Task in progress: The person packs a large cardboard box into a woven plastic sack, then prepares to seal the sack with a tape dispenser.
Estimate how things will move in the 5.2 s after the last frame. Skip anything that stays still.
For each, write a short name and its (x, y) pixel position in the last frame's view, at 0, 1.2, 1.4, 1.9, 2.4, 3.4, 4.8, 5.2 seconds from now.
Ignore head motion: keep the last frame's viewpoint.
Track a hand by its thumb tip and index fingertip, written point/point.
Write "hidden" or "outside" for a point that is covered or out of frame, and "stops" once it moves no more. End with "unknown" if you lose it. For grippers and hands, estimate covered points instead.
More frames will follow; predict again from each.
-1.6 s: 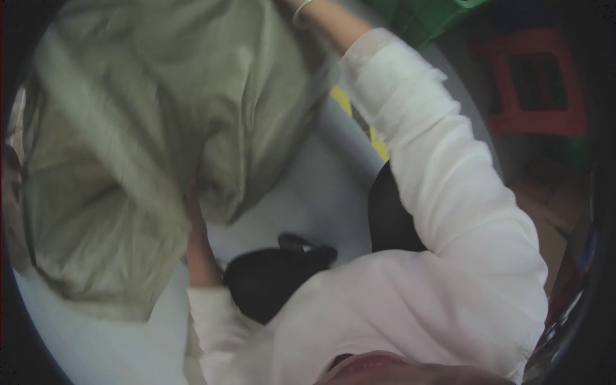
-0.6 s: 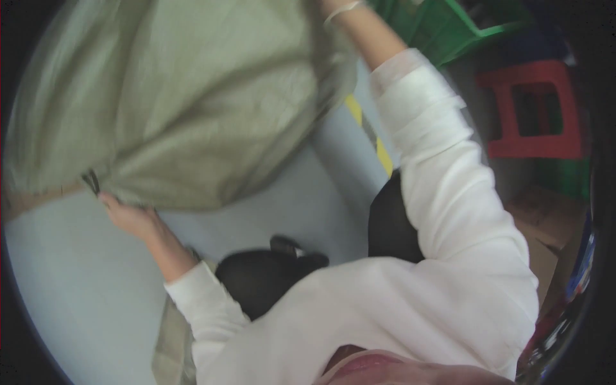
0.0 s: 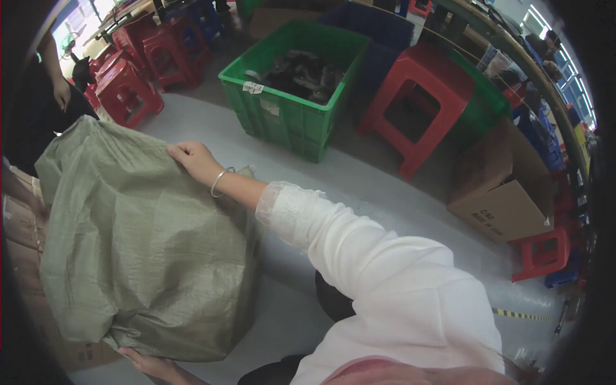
green woven plastic sack: (149, 241) (164, 299) (152, 335) (170, 334) (168, 303) (178, 270) (178, 280) (167, 298)
left hand: (118, 348)/(122, 339) (132, 366)/(132, 357) (130, 369)/(147, 367) (183, 363)/(176, 342) (140, 321)/(140, 310) (163, 351)/(154, 346) (152, 324)/(137, 320) (158, 322)/(162, 327)
right hand: (169, 146)/(190, 157) (174, 341)/(156, 328) (238, 354)/(212, 348) (235, 338)/(210, 330) (238, 332)/(209, 321) (198, 239)/(175, 210) (191, 335)/(187, 328) (188, 301)/(184, 297)

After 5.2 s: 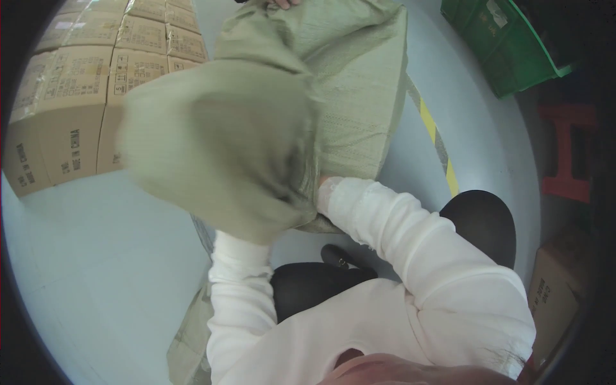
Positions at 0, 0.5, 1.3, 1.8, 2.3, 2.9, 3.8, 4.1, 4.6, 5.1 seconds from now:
green woven plastic sack: (274, 120) (307, 138) (246, 152) (228, 153) (236, 161) (233, 158) (266, 104) (258, 108) (250, 124) (262, 123)
left hand: (245, 147)/(244, 153) (279, 161)/(283, 134) (166, 165)/(174, 171) (178, 184)/(181, 165) (170, 191)/(173, 183) (138, 204)/(143, 211) (167, 153)/(170, 143) (175, 184)/(169, 174) (154, 200)/(162, 186) (154, 192)/(160, 183)
right hand: (298, 136)/(298, 129) (329, 173)/(338, 162) (229, 143)/(230, 137) (215, 170)/(223, 157) (206, 217)/(198, 161) (243, 175)/(237, 159) (252, 148)/(253, 144) (243, 161)/(249, 153) (300, 50)/(317, 11) (263, 70)/(256, 45)

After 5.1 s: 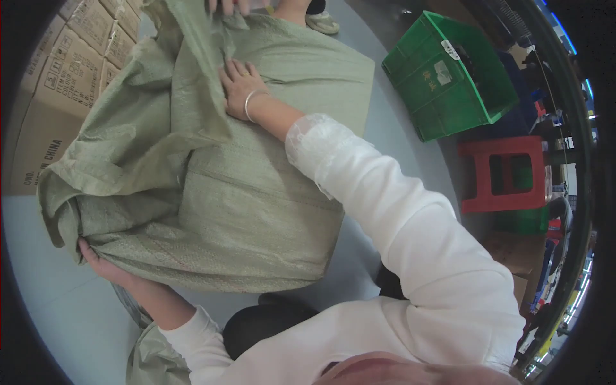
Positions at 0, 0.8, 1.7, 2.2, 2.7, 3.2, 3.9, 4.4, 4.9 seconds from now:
green woven plastic sack: (221, 159) (248, 167) (263, 188) (304, 146) (311, 173) (320, 210) (308, 174) (324, 163) hidden
left hand: (84, 237)/(87, 222) (267, 275)/(285, 259) (310, 279)/(322, 271) (315, 286)/(333, 281) (310, 272)/(321, 243) (280, 290)/(282, 286) (356, 190)/(349, 149) (354, 189)/(347, 153) unknown
right hand: (222, 97)/(222, 66) (222, 80)/(222, 71) (203, 170)/(192, 151) (431, 146)/(424, 146) (390, 165)/(385, 174) (418, 153)/(408, 157) (378, 181)/(374, 185) (377, 89)/outside unknown

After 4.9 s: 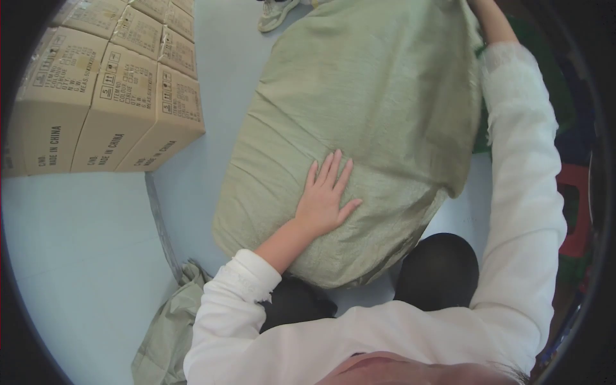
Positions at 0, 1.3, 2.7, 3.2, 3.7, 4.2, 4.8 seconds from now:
green woven plastic sack: hidden (345, 171) (322, 176) (295, 186) (295, 191) (305, 178) (337, 161)

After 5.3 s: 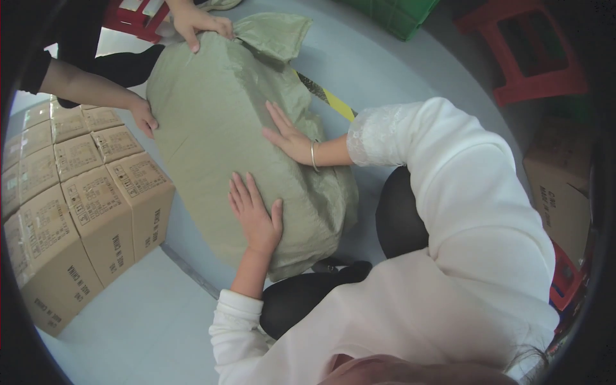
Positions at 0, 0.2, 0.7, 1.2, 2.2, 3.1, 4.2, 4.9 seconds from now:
green woven plastic sack: (245, 149) (242, 149) (247, 175) (221, 202) (238, 199) (206, 188) (214, 216) (225, 198)
left hand: (281, 199)/(250, 175) (277, 183)/(245, 163) (248, 180)/(223, 162) (193, 262)/(195, 254) (268, 257)/(258, 248) (231, 256)/(223, 240) (235, 260)/(207, 263) (226, 283)/(218, 281)
right hand: (266, 132)/(271, 105) (302, 147)/(312, 150) (323, 153)/(325, 162) (281, 192)/(289, 202) (236, 175)/(268, 162) (236, 200)/(212, 182) (206, 188)/(200, 186) (206, 179)/(201, 167)

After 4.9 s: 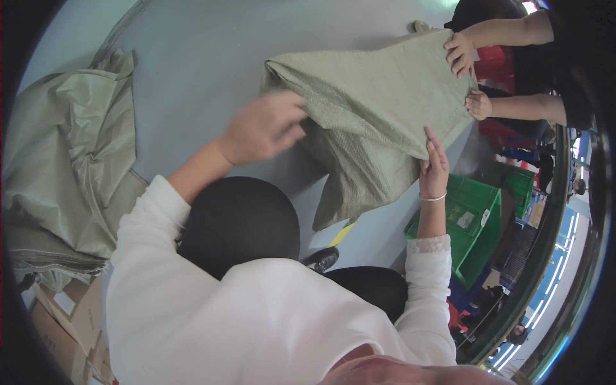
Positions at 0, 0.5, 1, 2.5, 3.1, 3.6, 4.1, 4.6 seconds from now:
green woven plastic sack: (375, 120) (381, 124) (371, 128) (475, 175) (485, 193) (502, 169) (511, 136) (523, 201)
left hand: (286, 104)/(293, 91) (268, 72)/(303, 72) (310, 190)/(322, 196) (365, 199)/(387, 194) (375, 200)/(408, 185) (366, 187)/(403, 185) (386, 180)/(400, 181) (397, 383)/(393, 359)
right hand: (430, 143)/(427, 129) (429, 145)/(426, 133) (434, 140)/(432, 129) (393, 175)/(415, 142) (401, 209)/(428, 180) (381, 207)/(393, 180) (365, 205)/(396, 172) outside/(375, 381)

